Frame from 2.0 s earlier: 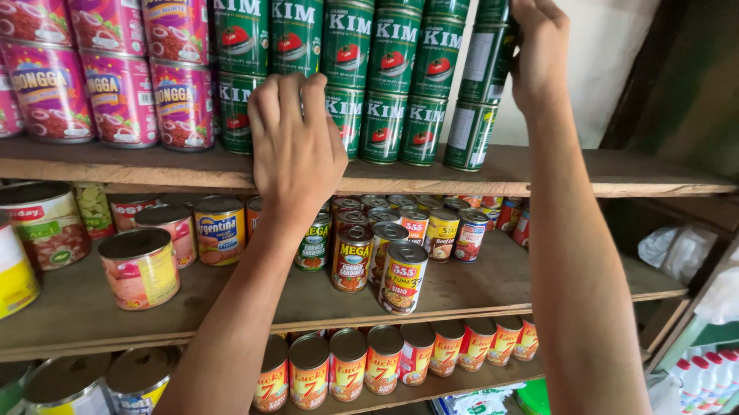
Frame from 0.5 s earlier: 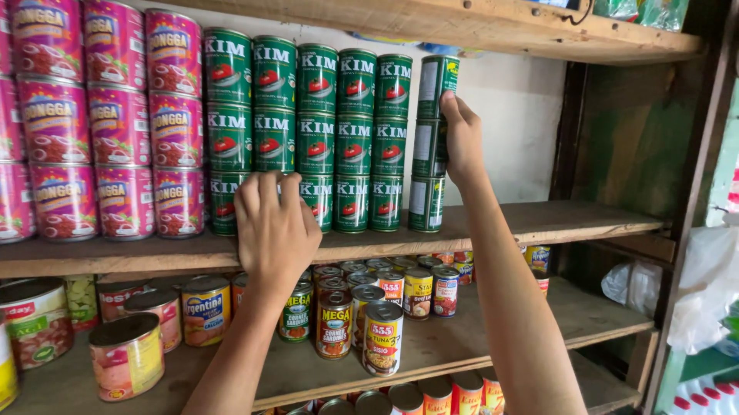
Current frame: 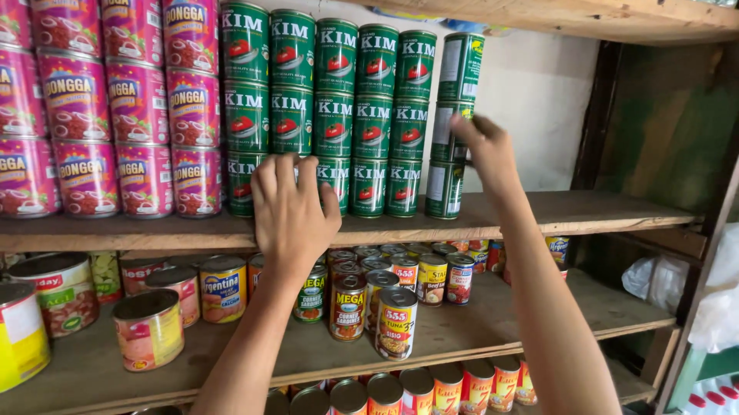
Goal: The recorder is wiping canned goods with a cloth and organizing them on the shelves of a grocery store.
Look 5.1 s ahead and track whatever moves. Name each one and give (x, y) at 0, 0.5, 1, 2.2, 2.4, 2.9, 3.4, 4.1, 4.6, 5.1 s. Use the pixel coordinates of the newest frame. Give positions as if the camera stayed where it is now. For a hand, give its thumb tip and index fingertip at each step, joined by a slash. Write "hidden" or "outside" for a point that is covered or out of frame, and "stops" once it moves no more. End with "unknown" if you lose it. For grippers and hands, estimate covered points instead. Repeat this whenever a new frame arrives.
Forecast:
green KIM sardine can: (461, 67) (455, 70) (456, 72) (439, 72) (436, 77) (418, 79) (418, 82) (424, 86) (415, 91) (407, 96)
green KIM sardine can: (450, 131) (446, 131) (445, 134) (433, 132) (428, 133) (413, 133) (412, 128) (416, 121) (409, 125) (403, 129)
green KIM sardine can: (443, 190) (440, 190) (441, 191) (432, 187) (427, 186) (413, 183) (413, 178) (416, 172) (411, 173) (407, 181)
left hand: (324, 187)/(310, 164) (326, 185)/(308, 163) (323, 186)/(304, 164) (316, 189)/(297, 168) (315, 189)/(297, 169) (317, 190)/(299, 171) (319, 186)/(303, 171) (291, 183)/(287, 169) (281, 188)/(281, 176) (292, 197)/(285, 186)
right hand: (462, 116)/(459, 123) (447, 168)/(445, 159) (438, 176)/(465, 148) (427, 188)/(435, 179) (421, 186)/(430, 176) (410, 175)/(411, 174) (406, 172)/(413, 164) (403, 177)/(429, 160) (400, 177)/(416, 166) (394, 179)/(417, 152)

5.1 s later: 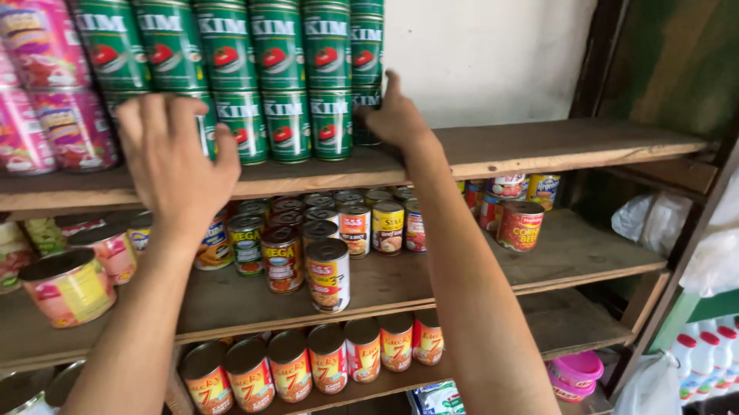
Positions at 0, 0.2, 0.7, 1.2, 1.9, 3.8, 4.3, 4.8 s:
green KIM sardine can: (367, 6) (369, 8) outside outside outside hidden hidden hidden
green KIM sardine can: (366, 50) (368, 55) (370, 62) (377, 62) (382, 57) hidden hidden hidden
green KIM sardine can: (366, 115) (369, 119) (370, 124) (375, 125) (381, 119) hidden hidden hidden
left hand: (210, 137)/(196, 124) (214, 137)/(198, 128) (214, 138)/(194, 132) (218, 136)/(199, 124) (226, 135)/(209, 134) unknown
right hand: (358, 113)/(387, 79) (357, 111)/(384, 67) (362, 126)/(387, 100) (365, 134)/(384, 112) (367, 129)/(387, 101) outside outside outside

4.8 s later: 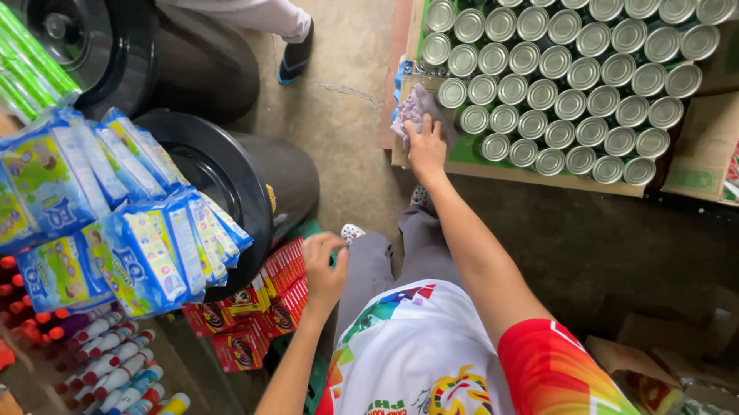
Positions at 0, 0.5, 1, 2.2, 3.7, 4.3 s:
pale lilac cloth: (418, 113) (460, 239) (476, 211) (267, 251) (252, 281) (278, 279)
green KIM sardine can: (451, 93) (451, 93) (399, 166) (273, 283) (251, 276) (261, 267)
left hand: (344, 250)/(342, 246) (434, 127)/(419, 96) (400, 162)/(400, 143) (265, 254)/(291, 240) (295, 267)/(263, 243) (295, 260)/(272, 238)
right hand: (414, 140)/(407, 119) (475, 240)/(468, 223) (497, 212)/(488, 194) (277, 260)/(284, 226) (300, 293)/(268, 271) (312, 289)/(289, 266)

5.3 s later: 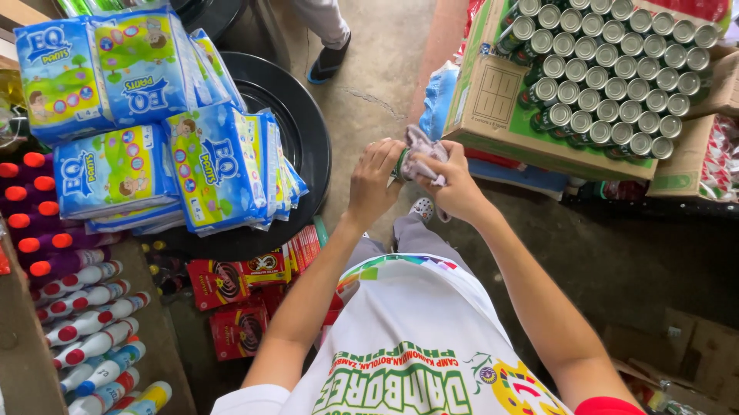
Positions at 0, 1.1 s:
pale lilac cloth: (425, 159) (396, 161)
left hand: (401, 175)/(402, 142) (392, 159)/(404, 144)
right hand: (419, 182)/(412, 157) (404, 183)/(386, 163)

